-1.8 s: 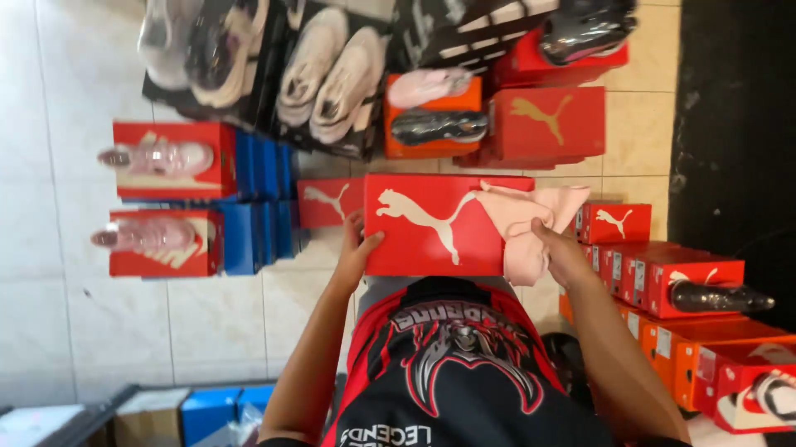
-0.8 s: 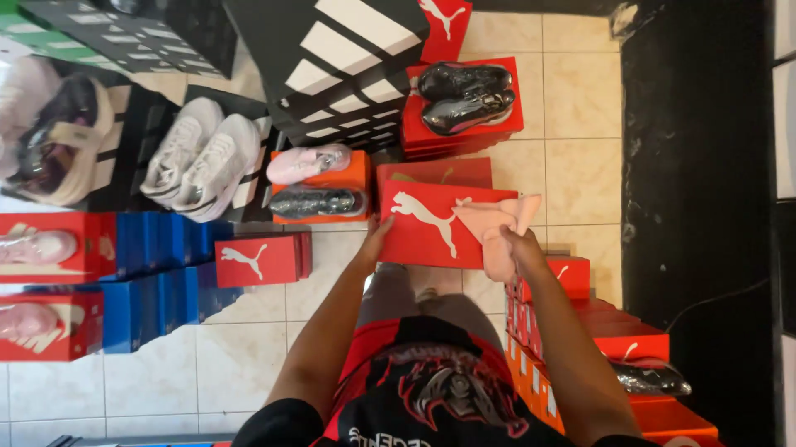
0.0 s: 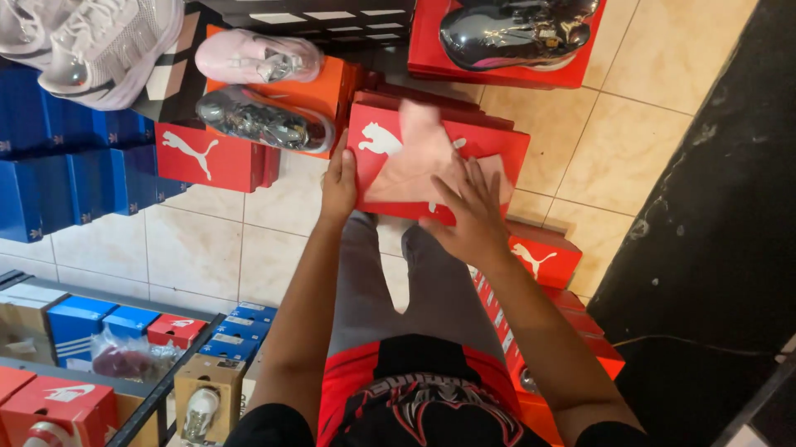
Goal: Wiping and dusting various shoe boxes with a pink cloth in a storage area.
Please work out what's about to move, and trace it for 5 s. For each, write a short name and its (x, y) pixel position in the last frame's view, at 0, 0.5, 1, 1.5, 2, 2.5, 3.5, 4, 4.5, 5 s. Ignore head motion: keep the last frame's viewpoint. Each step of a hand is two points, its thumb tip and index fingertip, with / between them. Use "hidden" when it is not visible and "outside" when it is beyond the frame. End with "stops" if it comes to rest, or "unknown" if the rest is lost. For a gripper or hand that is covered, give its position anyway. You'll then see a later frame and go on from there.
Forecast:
pink cloth: (429, 161) (474, 150) (471, 163) (455, 152) (470, 164) (457, 163) (409, 158) (418, 165) (421, 173) (366, 103)
left hand: (349, 150)/(346, 131) (353, 146)/(352, 119) (354, 151)/(351, 122) (353, 147)/(352, 124) (349, 147)/(350, 121) (349, 148)/(348, 122) (268, 173)/(296, 138) (288, 172)/(305, 148) (346, 156)/(340, 129) (355, 156)/(337, 133)
right hand: (422, 221)/(434, 174) (459, 176)/(465, 144) (434, 176)/(452, 144) (433, 154)/(434, 145) (433, 184)/(460, 148) (423, 185)/(441, 147) (386, 185)/(391, 145) (394, 187)/(404, 155) (401, 197)/(415, 161) (350, 111)/(359, 103)

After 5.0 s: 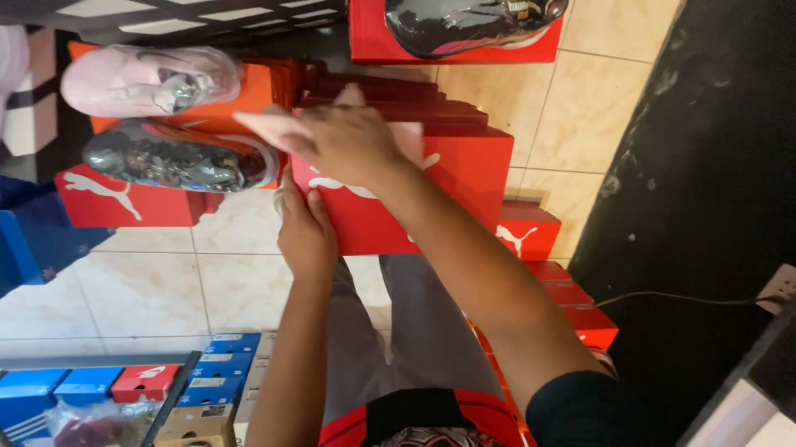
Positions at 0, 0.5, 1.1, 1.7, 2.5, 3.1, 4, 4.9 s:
pink cloth: (317, 128) (333, 122) (418, 132) (414, 124) (322, 138) (412, 136) (380, 192) (344, 151)
left hand: (316, 192)/(289, 167) (325, 195)/(301, 164) (338, 195)/(315, 166) (331, 196)/(306, 167) (333, 199)/(308, 171) (341, 191)/(320, 161) (314, 194)/(296, 160) (165, 260)/(228, 206)
right hand: (299, 143)/(309, 128) (316, 157)/(277, 118) (404, 156)/(389, 126) (387, 155)/(373, 126) (324, 165)/(320, 133) (394, 136)/(393, 128) (379, 221)/(374, 178) (342, 193)/(352, 149)

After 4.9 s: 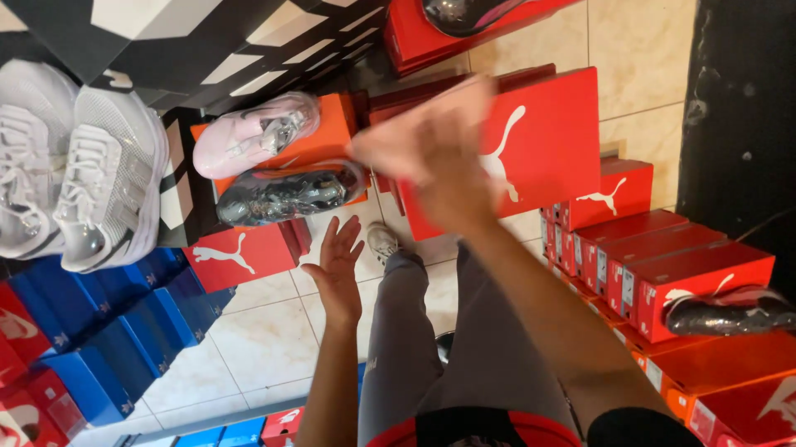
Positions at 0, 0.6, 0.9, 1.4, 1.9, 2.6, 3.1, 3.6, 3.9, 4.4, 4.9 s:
pink cloth: (420, 134) (446, 123) (569, 123) (560, 128) (574, 137) (582, 158) (575, 175) (567, 144) (569, 136) (440, 137) (410, 121)
left hand: (301, 271)/(334, 218) (323, 253)/(352, 208) (358, 247)/(380, 206) (412, 221)/(398, 185) (428, 165)/(403, 134) (405, 178)/(381, 155) (415, 171)/(391, 146) (427, 158)/(403, 134) (432, 159)/(408, 131) (469, 175)/(446, 141) (391, 102)/(393, 106)
right hand: (428, 175)/(428, 129) (444, 170)/(452, 121) (530, 160)/(561, 116) (519, 169)/(550, 122) (546, 166)/(585, 124) (573, 157)/(567, 125) (566, 178)/(560, 152) (557, 142)/(557, 118) (548, 168)/(578, 118) (491, 125)/(486, 96) (483, 163)/(468, 106)

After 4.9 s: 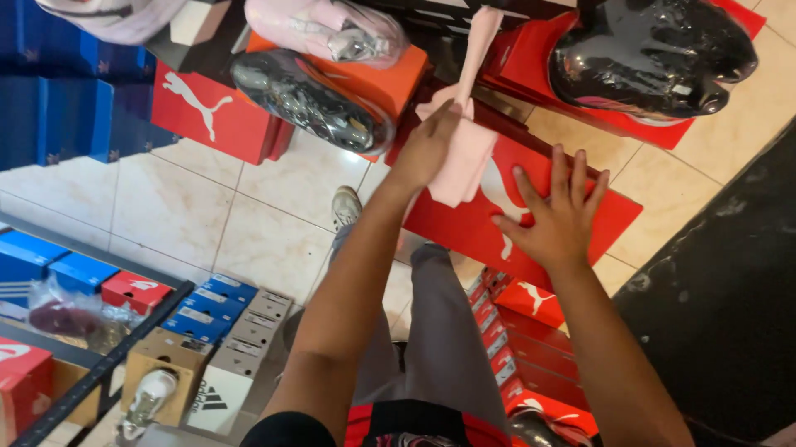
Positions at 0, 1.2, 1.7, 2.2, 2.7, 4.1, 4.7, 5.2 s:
pink cloth: (463, 139) (456, 170) (466, 159) (471, 149) (423, 235) (511, 267) (525, 278) (506, 277)
left hand: (464, 112)/(457, 113) (465, 148)/(460, 139) (466, 131)/(464, 125) (468, 123)/(467, 111) (429, 233)/(433, 221) (513, 260)/(526, 236) (479, 245)/(501, 227) (449, 245)/(480, 229)
right hand: (489, 218)/(516, 166) (502, 211)/(525, 166) (504, 209)/(525, 165) (506, 210)/(526, 165) (504, 207)/(523, 162) (504, 214)/(531, 166) stops

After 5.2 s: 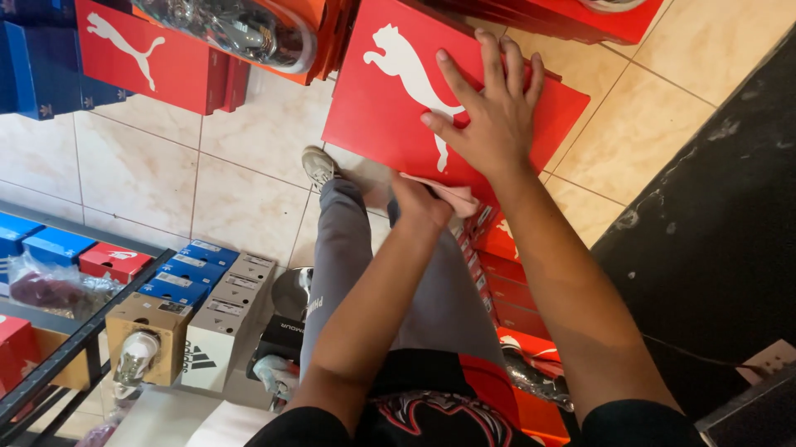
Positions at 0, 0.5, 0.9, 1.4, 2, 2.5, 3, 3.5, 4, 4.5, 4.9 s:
red Puma shoe box with white logo: (450, 102) (448, 105) (465, 99) (483, 77) (467, 81) (462, 85) (461, 88) (470, 84) (471, 81) (474, 75) (473, 94)
pink cloth: (448, 195) (423, 185) (438, 176) outside outside outside outside outside outside outside outside
left hand: (383, 163)/(416, 144) (411, 166)/(390, 148) (429, 184)/(417, 140) (582, 56)/(614, 8) outside outside outside outside outside outside (534, 63)/(562, 44)
right hand: (420, 110)/(440, 50) (448, 102)/(452, 47) (690, 72)/(632, 27) (587, 119)/(623, 89) (552, 137)/(573, 142) (570, 149)/(602, 95) (569, 153)/(601, 94) (586, 141)/(604, 93) (586, 136)/(605, 81) (584, 135)/(602, 85) (581, 156)/(618, 95)

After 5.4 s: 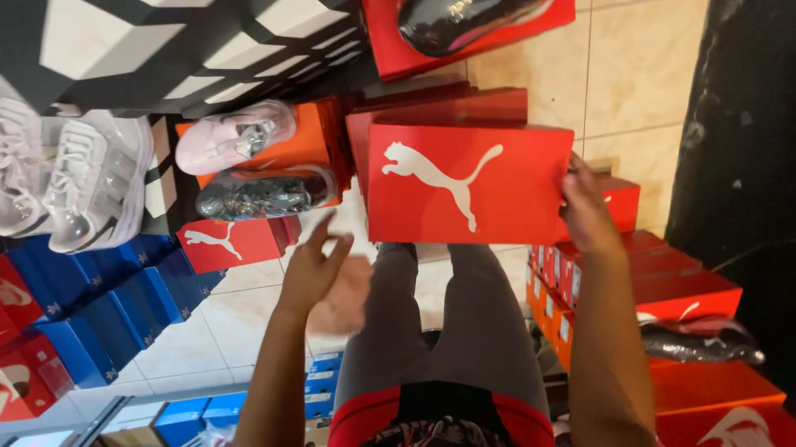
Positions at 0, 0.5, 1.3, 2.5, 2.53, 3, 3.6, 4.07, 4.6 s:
red Puma shoe box with white logo: (468, 184) (538, 206) (607, 234) (619, 224) (619, 224) (619, 224) hidden hidden hidden
pink cloth: (345, 298) (457, 295) (562, 285) (560, 281) (555, 284) (472, 297) (460, 366) (351, 370) (343, 283)
left hand: (355, 238)/(348, 235) (460, 251)/(452, 247) (562, 249)/(550, 257) (560, 266)/(556, 259) (551, 265)/(549, 260) (440, 306)/(438, 280) (408, 396)/(389, 375) (332, 410)/(318, 381) (273, 285)/(270, 279)
right hand: (565, 179)/(569, 152) (622, 206)/(633, 175) (659, 222)/(663, 213) (576, 232)/(569, 233) (569, 241)/(562, 248) (487, 289)/(483, 271) (524, 317)/(449, 306) (351, 370)/(338, 331) (333, 266)/(339, 264)

